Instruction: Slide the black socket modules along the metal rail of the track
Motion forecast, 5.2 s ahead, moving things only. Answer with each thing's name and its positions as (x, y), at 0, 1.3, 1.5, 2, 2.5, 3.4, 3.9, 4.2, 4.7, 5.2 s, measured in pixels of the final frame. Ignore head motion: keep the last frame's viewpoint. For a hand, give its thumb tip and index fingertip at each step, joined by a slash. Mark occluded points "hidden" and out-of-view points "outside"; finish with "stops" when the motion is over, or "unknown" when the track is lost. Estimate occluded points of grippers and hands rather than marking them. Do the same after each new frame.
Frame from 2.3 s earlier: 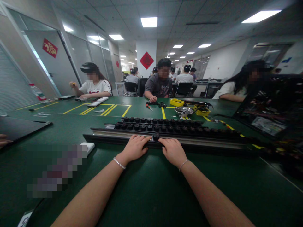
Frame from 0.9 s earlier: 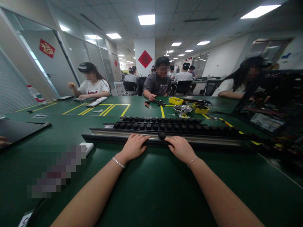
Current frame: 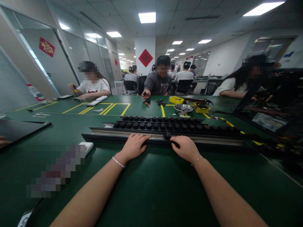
black socket module: (168, 136) (171, 136) (171, 136) (174, 136) (177, 136) (181, 137) (183, 137) (184, 137) (184, 137) (188, 137)
right hand: (173, 144)/(169, 141) (179, 147)/(174, 141) (178, 146)/(174, 141) (179, 145)/(176, 141) (182, 143)/(179, 141) (185, 142)/(182, 142) (187, 142)/(185, 142) (188, 142)/(185, 142) (190, 142)/(187, 143) (183, 137)/(186, 133)

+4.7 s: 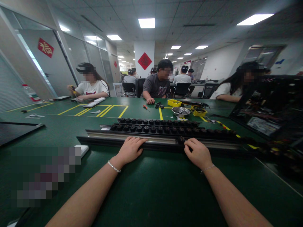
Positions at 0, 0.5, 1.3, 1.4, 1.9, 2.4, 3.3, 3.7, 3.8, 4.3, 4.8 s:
black socket module: (181, 140) (185, 141) (188, 141) (188, 141) (188, 141) (192, 140) (194, 140) (195, 140) (196, 140) stops
right hand: (187, 145)/(184, 146) (180, 140)/(183, 137) (184, 140)/(185, 138) (184, 140)/(185, 138) (183, 140)/(185, 139) (187, 140)/(190, 139) (190, 141)/(192, 138) (191, 141)/(193, 137) (192, 141)/(194, 138) (195, 141)/(195, 138) (194, 141)/(196, 139)

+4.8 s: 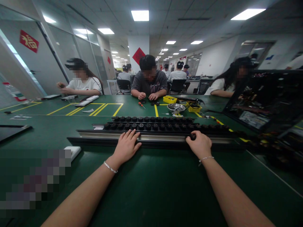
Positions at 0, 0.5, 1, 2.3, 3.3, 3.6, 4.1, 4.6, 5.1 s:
black socket module: (193, 136) (193, 136) (194, 136) (197, 136) (201, 136) (202, 136) (205, 136) (207, 137) (209, 137)
right hand: (189, 137)/(191, 135) (190, 137)/(191, 135) (191, 137)/(192, 135) (195, 137)/(195, 133) (199, 138)/(199, 133) (200, 138)/(200, 133) (200, 138)/(204, 133) (202, 138)/(205, 135) (204, 138)/(208, 134)

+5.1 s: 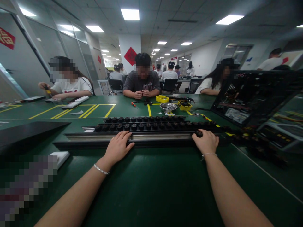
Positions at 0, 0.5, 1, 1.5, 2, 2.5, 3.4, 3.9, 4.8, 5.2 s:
black socket module: (199, 134) (201, 134) (201, 134) (202, 134) (203, 133) (206, 133) (209, 133) (211, 133) (213, 133) (214, 133)
left hand: (133, 142)/(132, 133) (133, 142)/(132, 133) (138, 142)/(132, 132) (143, 142)/(138, 132) stops
right hand: (194, 134)/(198, 131) (196, 134)/(198, 131) (196, 134)/(197, 132) (197, 134)/(198, 132) (199, 134)/(201, 127) (201, 134)/(203, 127) (206, 135)/(206, 128) (207, 134)/(208, 129) (209, 134)/(211, 130) (210, 134)/(211, 128)

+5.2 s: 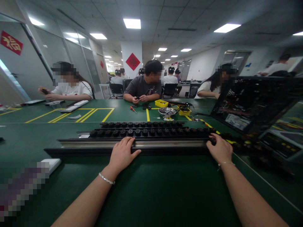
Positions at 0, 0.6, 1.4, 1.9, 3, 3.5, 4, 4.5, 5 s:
black socket module: (213, 140) (217, 141) (221, 140) (225, 141) (229, 141) (234, 142) (243, 144) (241, 150) hidden
right hand: (209, 141)/(210, 134) (212, 141)/(213, 135) (216, 141)/(218, 136) (218, 141)/(222, 137) (223, 141)/(225, 137) (228, 142)/(230, 138) (237, 144)/(239, 142) (235, 152)/(238, 148) (226, 140)/(229, 135)

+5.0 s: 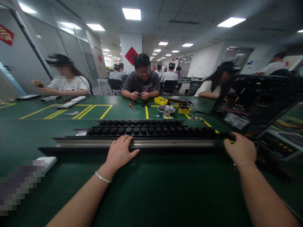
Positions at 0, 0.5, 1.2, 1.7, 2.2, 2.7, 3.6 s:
black track with bare metal rail: (147, 146) (144, 147) (142, 147) (142, 146) (142, 141) (144, 137) (142, 132)
black track filled with socket modules: (147, 132) (145, 133) (144, 133) (145, 128) (145, 122) (149, 131) (143, 145)
left hand: (137, 149)/(134, 137) (138, 152)/(133, 138) (142, 154)/(141, 139) (142, 152)/(141, 137) (143, 146)/(142, 132) (142, 141)/(141, 135) (129, 149)/(132, 138)
right hand: (225, 139)/(227, 134) (165, 134)/(161, 125) (159, 138)/(156, 128) (160, 132)/(157, 121) (158, 128)/(158, 115) (165, 140)/(163, 126) (156, 155)/(154, 139)

